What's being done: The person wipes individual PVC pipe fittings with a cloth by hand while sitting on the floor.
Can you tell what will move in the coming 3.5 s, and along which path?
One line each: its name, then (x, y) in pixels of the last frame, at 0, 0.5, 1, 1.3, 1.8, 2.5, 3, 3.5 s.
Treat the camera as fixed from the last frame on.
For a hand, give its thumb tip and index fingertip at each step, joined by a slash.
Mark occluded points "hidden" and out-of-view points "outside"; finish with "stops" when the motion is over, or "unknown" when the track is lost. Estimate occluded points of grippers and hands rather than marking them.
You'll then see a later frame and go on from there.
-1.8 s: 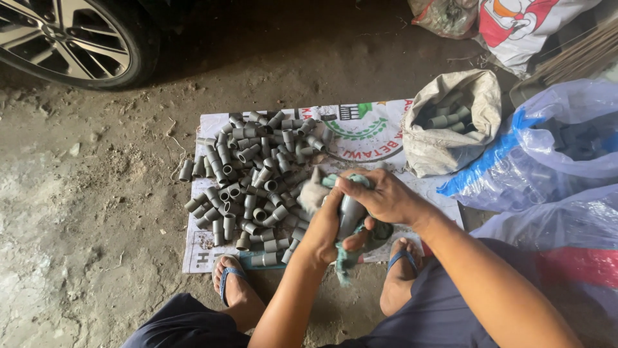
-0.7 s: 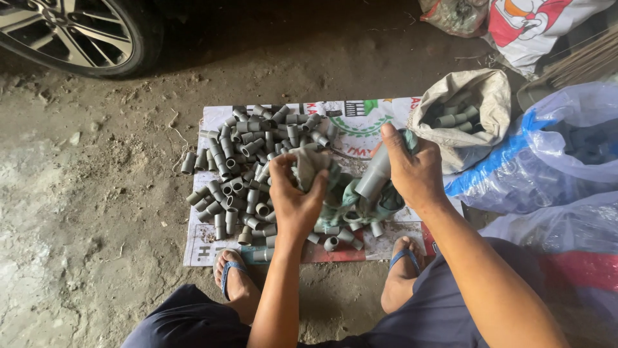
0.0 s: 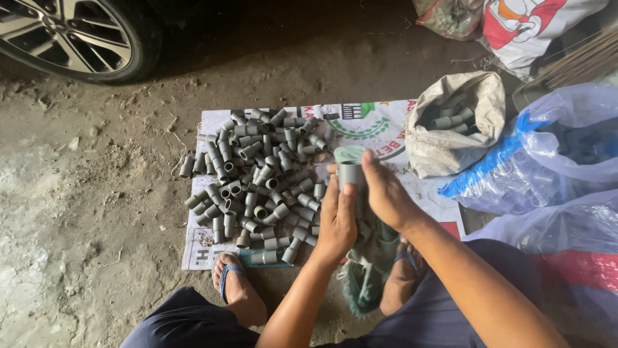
green and beige cloth rag: (370, 242) (375, 181) (374, 244) (356, 243) (387, 158) (333, 194) (381, 186) (441, 186)
gray PVC pipe fitting: (350, 180) (326, 169) (350, 215) (356, 206) (366, 190) (326, 134) (434, 117) (546, 137)
left hand: (348, 182)/(354, 168) (328, 178)/(327, 166) (344, 202)/(350, 215) (342, 192)/(356, 210) (375, 205)/(357, 173) (317, 166)/(310, 137) (307, 146)/(309, 142) (354, 181)/(360, 173)
right hand: (359, 135)/(349, 153) (374, 148)/(360, 177) (351, 235)/(362, 232) (345, 209)/(373, 214) (381, 124)/(366, 149) (343, 106)/(323, 128) (461, 119)/(450, 121) (572, 145)/(546, 152)

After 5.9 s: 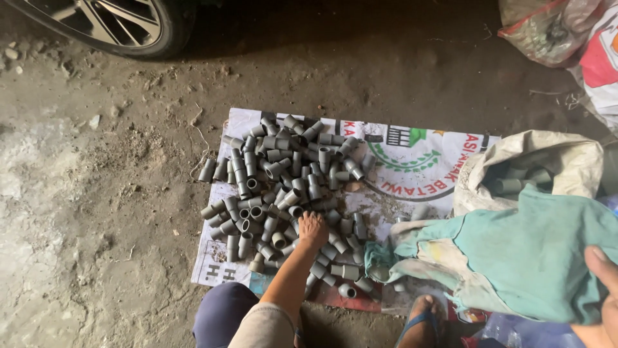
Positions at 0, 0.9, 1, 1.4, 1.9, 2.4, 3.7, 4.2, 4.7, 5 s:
green and beige cloth rag: (507, 256) (513, 260) (516, 258) (519, 265) (507, 264) (454, 288) (457, 290) (448, 293) (411, 327) (410, 318)
gray PVC pipe fitting: hidden hidden hidden hidden hidden (410, 238) (380, 281) (396, 287) (382, 288) (373, 288)
left hand: (324, 223)/(321, 220) (331, 206)/(333, 195) (331, 203)/(333, 197) (328, 205)/(341, 189) (332, 177)/(330, 181) (383, 236)/(381, 230) (366, 260)/(402, 254) (388, 285)/(391, 246) (388, 284)/(384, 237) (346, 257)/(377, 220)
right hand: (614, 275)/(594, 250) (586, 255)/(568, 223) (587, 254)/(571, 221) (595, 261)/(574, 225) (568, 257)/(552, 230) (482, 266)/(469, 270) (502, 264)/(475, 248) (468, 303)/(455, 265) (395, 333)/(400, 254) (388, 311)/(395, 268)

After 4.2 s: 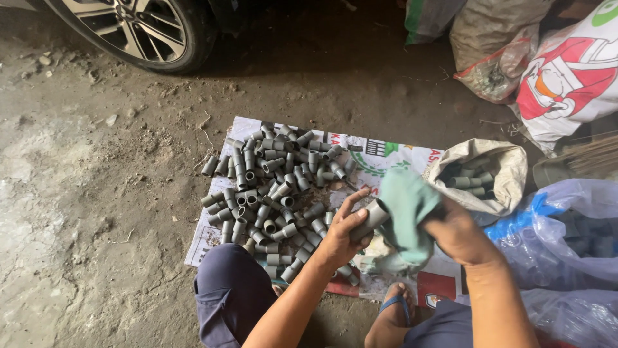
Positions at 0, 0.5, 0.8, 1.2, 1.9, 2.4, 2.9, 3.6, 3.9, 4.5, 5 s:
green and beige cloth rag: (406, 217) (377, 230) (377, 227) (408, 215) (403, 211) (401, 205) (382, 204) (356, 213) (355, 215) (356, 211) (362, 211)
gray PVC pipe fitting: (369, 219) (358, 215) (352, 213) (412, 167) (464, 159) (456, 162) (417, 169) (365, 191) (353, 198) (354, 202) (355, 196)
left hand: (362, 213)/(366, 193) (363, 214)/(360, 183) (332, 187)/(356, 173) (375, 247)/(371, 247) (304, 236)/(299, 219) (311, 209)/(310, 206) (315, 194)/(321, 199) (343, 211)/(348, 211) (351, 210)/(345, 211) (351, 207)/(343, 207) (352, 221)/(350, 217)
right hand: (419, 222)/(410, 197) (366, 236)/(369, 177) (362, 223)/(367, 191) (431, 178)/(439, 160) (489, 163)/(502, 147) (483, 169)/(501, 148) (437, 172)/(455, 145) (377, 217)/(381, 164) (371, 203)/(379, 189) (367, 202)/(378, 189) (362, 206)/(375, 177)

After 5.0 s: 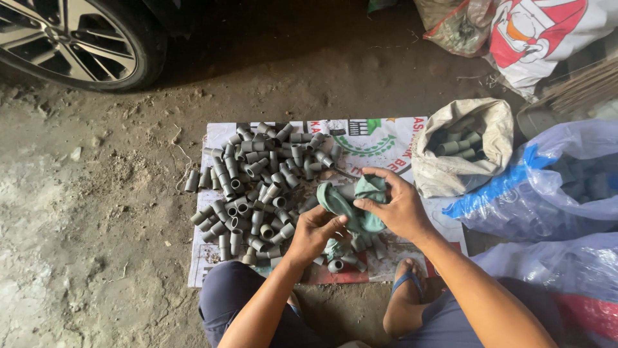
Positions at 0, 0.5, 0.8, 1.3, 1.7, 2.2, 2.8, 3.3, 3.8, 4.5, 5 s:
green and beige cloth rag: (355, 208) (341, 214) (355, 204) (350, 227) (357, 206) (356, 207) (416, 190) (373, 205) (359, 213) (353, 211) (349, 208)
gray PVC pipe fitting: (346, 192) hidden hidden hidden hidden (380, 173) (505, 123) (416, 159) (369, 192) (344, 197) (344, 200)
left hand: (347, 219)/(344, 214) (334, 198)/(329, 206) (347, 203)/(342, 202) (332, 191)/(339, 207) (354, 208)/(346, 211) (307, 191)/(311, 198) (295, 186)/(282, 216) (295, 183)/(315, 199) (321, 199)/(330, 202) (338, 204)/(341, 212) (356, 215)/(352, 231)
right hand: (355, 203)/(363, 169) (348, 208)/(349, 180) (350, 194)/(354, 186) (355, 223)/(353, 176) (357, 201)/(360, 172) (390, 187)/(405, 146) (509, 139)/(539, 129) (432, 165)/(446, 135) (390, 196)/(389, 160) (365, 208)/(362, 166) (359, 201)/(365, 180)

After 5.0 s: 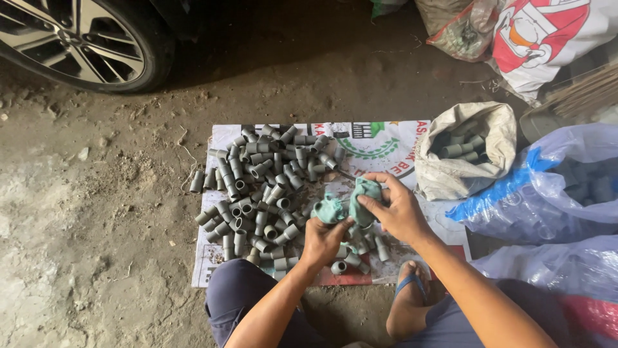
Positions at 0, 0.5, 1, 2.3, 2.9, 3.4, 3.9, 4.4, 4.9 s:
gray PVC pipe fitting: (344, 200) (344, 203) (343, 206) hidden hidden (345, 198) (364, 182) (364, 188) (356, 196)
left hand: (356, 215)/(353, 231) (345, 207)/(347, 208) (326, 241)/(353, 214) (350, 217)/(342, 219) (341, 209)/(345, 212) (328, 227)/(336, 216) (320, 195)/(324, 207) (308, 184)/(321, 200) (342, 219)/(334, 191)
right hand: (359, 201)/(364, 180) (356, 215)/(347, 182) (374, 217)/(364, 163) (356, 223)/(350, 179) (345, 221)/(347, 174) (372, 206)/(379, 156) (388, 191)/(398, 141) (388, 193)/(394, 149) (378, 203)/(380, 158)

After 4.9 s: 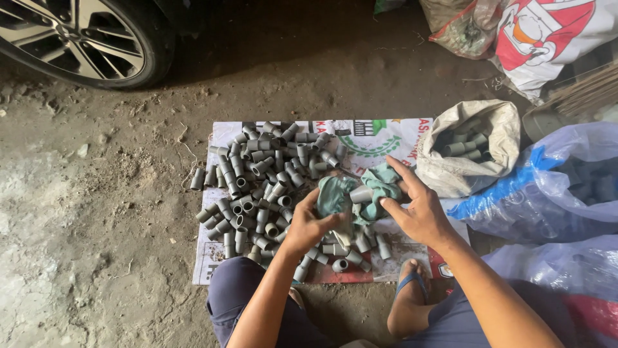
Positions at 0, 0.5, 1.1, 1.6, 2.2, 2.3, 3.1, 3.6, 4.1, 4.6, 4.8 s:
green and beige cloth rag: (352, 205) (343, 203) (351, 221) (350, 206) (349, 212) (347, 212) (354, 223) (358, 222) (357, 223) (371, 215) (362, 212)
left hand: (346, 217)/(339, 190) (360, 219)/(339, 178) (345, 224)/(344, 211) (330, 209)/(325, 213) (339, 203)/(336, 203) (333, 204)/(336, 204) (347, 211)/(346, 207) (355, 214)/(341, 224) (357, 217)/(344, 224) (365, 230)/(351, 236) (362, 219)/(343, 218)
right hand: (384, 202)/(387, 156) (352, 222)/(353, 219) (358, 206)/(357, 214) (386, 186)/(386, 158) (359, 217)/(360, 171) (361, 221)/(358, 180) (369, 218)/(371, 166) (359, 200)/(366, 192) (361, 217)/(360, 188) (375, 183)/(380, 187) (375, 179)/(379, 182)

